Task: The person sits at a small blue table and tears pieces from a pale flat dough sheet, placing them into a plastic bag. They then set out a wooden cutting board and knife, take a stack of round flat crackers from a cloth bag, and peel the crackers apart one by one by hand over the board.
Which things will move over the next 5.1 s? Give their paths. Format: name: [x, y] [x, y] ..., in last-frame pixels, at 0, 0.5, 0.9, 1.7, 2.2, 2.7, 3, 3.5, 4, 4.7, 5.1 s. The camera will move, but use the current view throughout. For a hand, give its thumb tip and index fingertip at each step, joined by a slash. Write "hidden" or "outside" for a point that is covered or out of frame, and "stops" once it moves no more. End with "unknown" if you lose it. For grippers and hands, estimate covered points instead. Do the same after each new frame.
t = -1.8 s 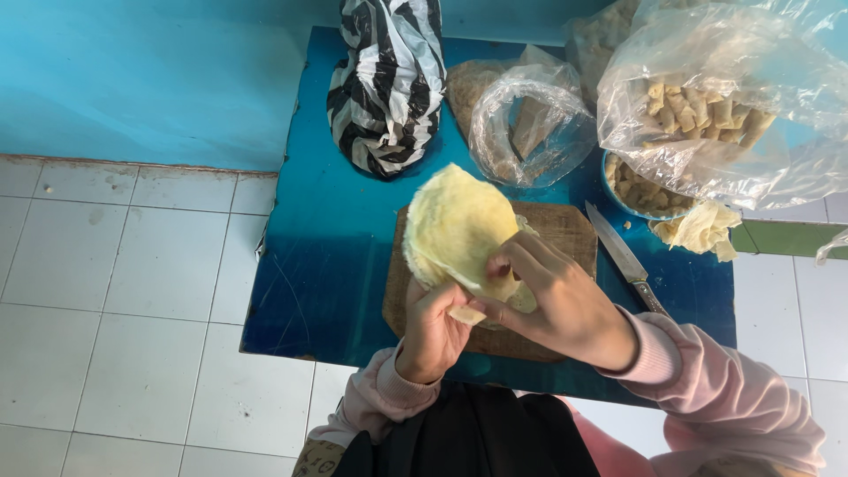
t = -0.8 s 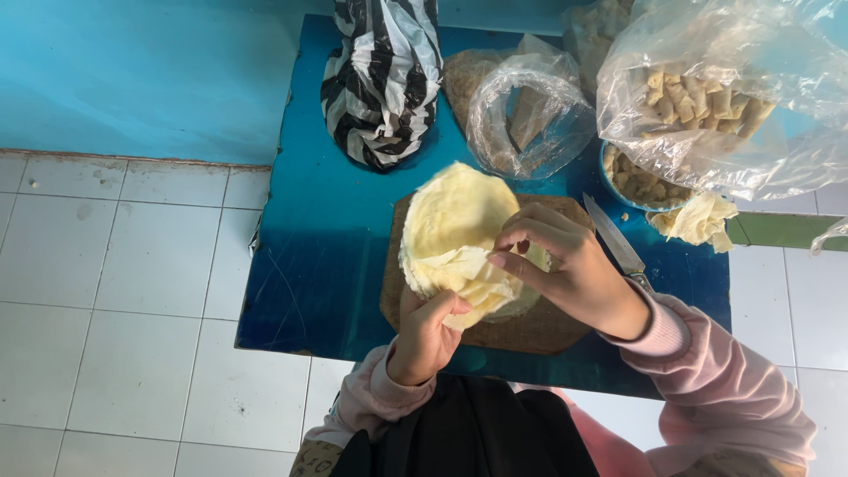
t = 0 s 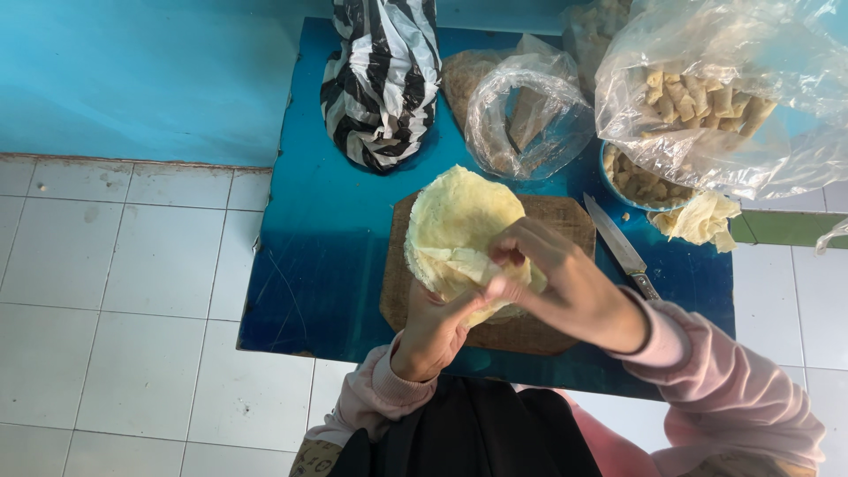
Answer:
stack of round pale yellow wrappers: [461, 235] [475, 240] [462, 240] [491, 265] [493, 263] [454, 274] [347, 266] [331, 260] [350, 255] [435, 244] [476, 250]
thin round pale wrapper: [466, 269] [485, 261] [473, 257] [497, 235] [540, 206] [588, 185] [618, 167] [513, 220] [489, 249] [505, 309] [505, 309]
left hand: [486, 292]/[478, 246] [501, 305]/[488, 243] [508, 296]/[493, 248] [457, 269]/[491, 239] [450, 274]/[480, 241] [399, 293]/[423, 258] [302, 299]/[313, 253] [285, 296]/[299, 250] [305, 288]/[323, 242] [379, 269]/[422, 229] [424, 267]/[483, 241]
right hand: [492, 288]/[493, 259] [515, 247]/[512, 232] [466, 280]/[491, 233] [502, 216]/[509, 203] [567, 170]/[567, 169] [658, 122]/[652, 127] [623, 154]/[627, 148] [518, 219]/[512, 210] [446, 287]/[459, 263] [493, 347]/[501, 330] [511, 331]/[497, 305]

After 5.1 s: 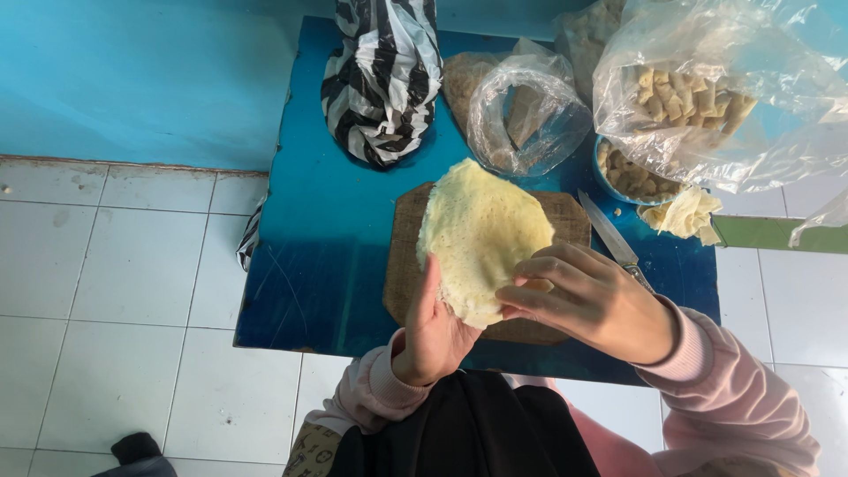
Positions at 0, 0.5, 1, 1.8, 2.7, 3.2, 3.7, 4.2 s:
thin round pale wrapper: hidden hidden hidden hidden hidden [494, 251] [513, 246] [499, 214]
left hand: [428, 258]/[484, 232] [467, 276]/[481, 226] [484, 277]/[484, 228] [484, 269]/[484, 222] [487, 280]/[482, 228] [484, 268]/[478, 223] [496, 282]/[487, 230] [471, 287]/[472, 243]
right hand: [515, 318]/[503, 291] [518, 298]/[508, 271] [516, 282]/[507, 262] [499, 274]/[492, 257] [506, 279]/[507, 272] [512, 246]/[500, 232] [521, 232]/[527, 222] [533, 186]/[498, 200]

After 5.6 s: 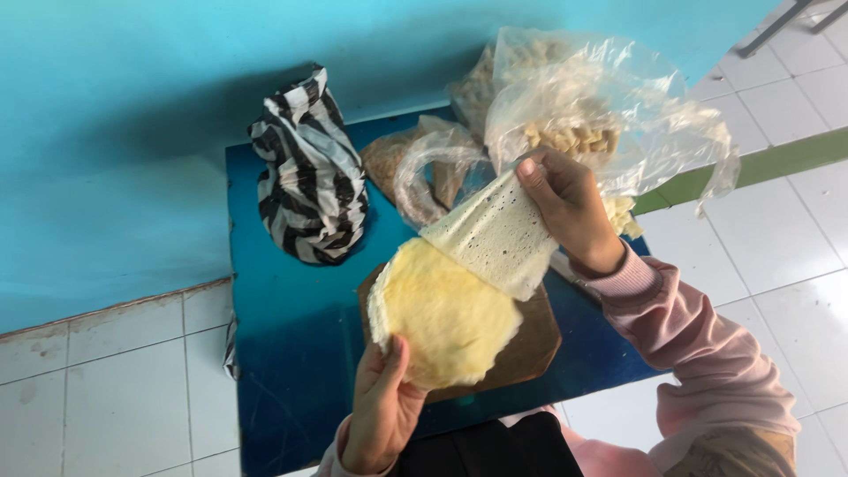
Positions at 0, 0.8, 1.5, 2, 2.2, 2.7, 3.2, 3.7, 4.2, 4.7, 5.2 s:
stack of round pale yellow wrappers: [444, 315] [319, 357] [331, 360] [367, 330] [386, 309] [448, 296] stops
thin round pale wrapper: [498, 236] [516, 201] [450, 301] [453, 301] [407, 329] stops
left hand: [395, 340]/[415, 310] [284, 392]/[291, 360] [292, 391]/[305, 365] [330, 364]/[339, 327] [341, 344]/[362, 300] [411, 326]/[447, 285] [425, 334]/[442, 294] [470, 343]/[455, 298] [472, 340]/[457, 299] [471, 337]/[458, 301] [466, 347]/[453, 308]
right hand: [523, 165]/[516, 181] [506, 175]/[505, 179] [441, 330]/[420, 313] [433, 377]/[430, 330] [447, 376]/[434, 328] [492, 361]/[488, 335] [489, 344]/[474, 323] [485, 327]/[476, 312] [491, 330]/[475, 314] [494, 329]/[474, 309] [493, 356]/[481, 337]

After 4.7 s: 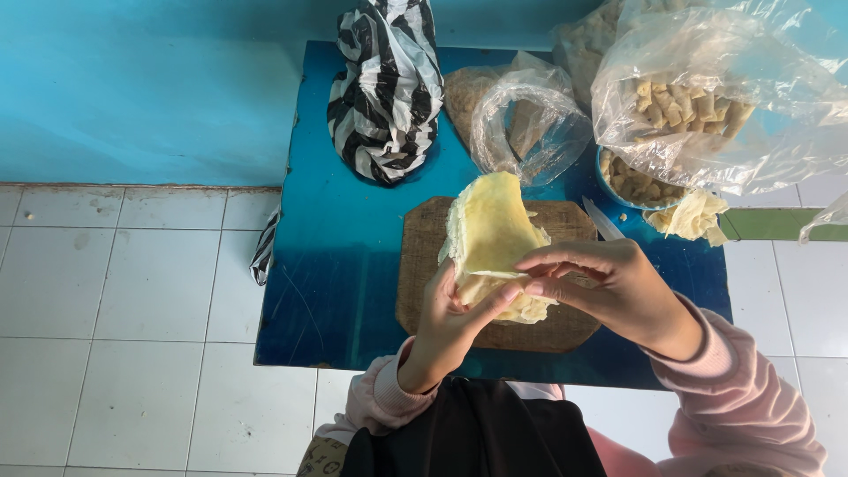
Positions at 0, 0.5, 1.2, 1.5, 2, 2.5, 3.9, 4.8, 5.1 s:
stack of round pale yellow wrappers: [494, 242] [493, 240] [498, 244] [496, 246] [503, 246] [501, 250] [498, 259] [480, 247] [481, 245]
left hand: [511, 292]/[506, 253] [502, 300]/[498, 260] [504, 307]/[507, 266] [504, 313]/[506, 269] [509, 322]/[508, 265] [509, 327]/[503, 257] [506, 318]/[501, 254] [496, 311]/[485, 266] [498, 313]/[486, 265]
right hand: [537, 290]/[521, 265] [530, 316]/[525, 291] [533, 306]/[524, 286] [530, 304]/[522, 286] [526, 312]/[522, 294] [527, 311]/[524, 303] [518, 307]/[510, 289] [512, 319]/[520, 292] [525, 299]/[526, 280]

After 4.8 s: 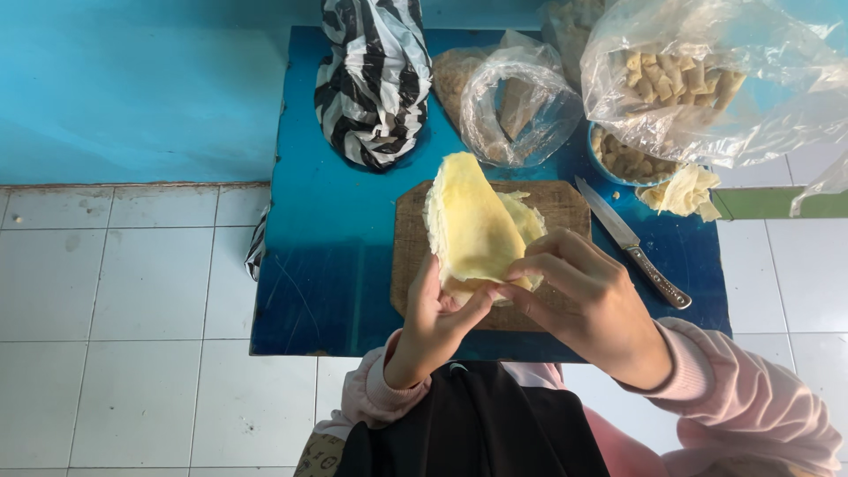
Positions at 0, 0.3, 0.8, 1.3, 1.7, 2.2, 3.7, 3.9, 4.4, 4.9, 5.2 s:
stack of round pale yellow wrappers: [473, 228] [475, 227] [482, 227] [476, 223] [484, 229] [475, 233] [478, 213] [476, 215] [472, 219] [448, 215] [443, 218]
thin round pale wrapper: hidden hidden hidden [492, 250] [502, 256] [494, 253] [486, 228] [482, 230] [488, 235] [473, 226] [471, 226]
left hand: [491, 292]/[479, 247] [493, 294]/[481, 247] [509, 284]/[493, 230] [499, 280]/[478, 223] [504, 289]/[485, 223] [482, 260]/[475, 213] [470, 274]/[480, 247] [469, 272]/[480, 247] [468, 274]/[478, 251] [474, 280]/[476, 253] [469, 278]/[470, 252]
right hand: [507, 298]/[514, 270] [519, 278]/[520, 259] [516, 270]/[509, 253] [510, 276]/[518, 236] [534, 247]/[531, 240] [525, 257]/[521, 241] [496, 281]/[506, 254] [499, 274]/[504, 261] [511, 273]/[511, 252] [499, 267]/[506, 256] [504, 266]/[507, 247]

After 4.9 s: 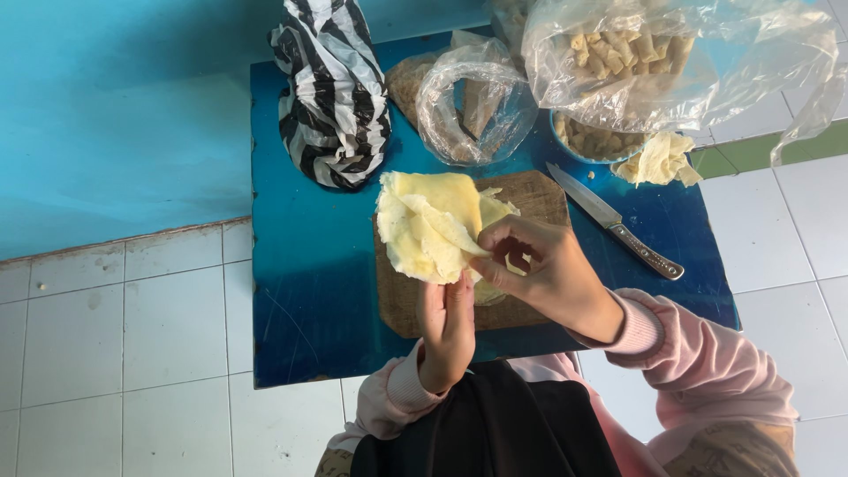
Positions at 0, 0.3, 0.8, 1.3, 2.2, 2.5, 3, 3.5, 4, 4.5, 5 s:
stack of round pale yellow wrappers: [427, 223] [423, 226] [436, 224] [443, 226] [424, 232] [424, 234] [439, 223] [452, 228] [449, 226] [440, 226] [431, 236]
thin round pale wrapper: [448, 231] [446, 231] [458, 232] [481, 260] [469, 254] [479, 257] [481, 241] [467, 271] [478, 266] [496, 250] [518, 226]
left hand: [463, 282]/[461, 255] [459, 281]/[455, 255] [477, 280]/[465, 244] [434, 256]/[453, 235] [425, 255]/[442, 229] [421, 253]/[430, 225] [424, 251]/[435, 215] [436, 250]/[439, 221] [420, 237]/[434, 214] [411, 241]/[428, 211] [398, 245]/[414, 212]
right hand: [480, 267]/[486, 255] [484, 266]/[485, 246] [480, 242]/[477, 227] [477, 236]/[485, 216] [464, 241]/[475, 226] [482, 226]/[491, 212] [485, 204]/[485, 204] [464, 253]/[472, 237] [488, 237]/[493, 229] [524, 211]/[529, 206] [576, 175]/[573, 176]

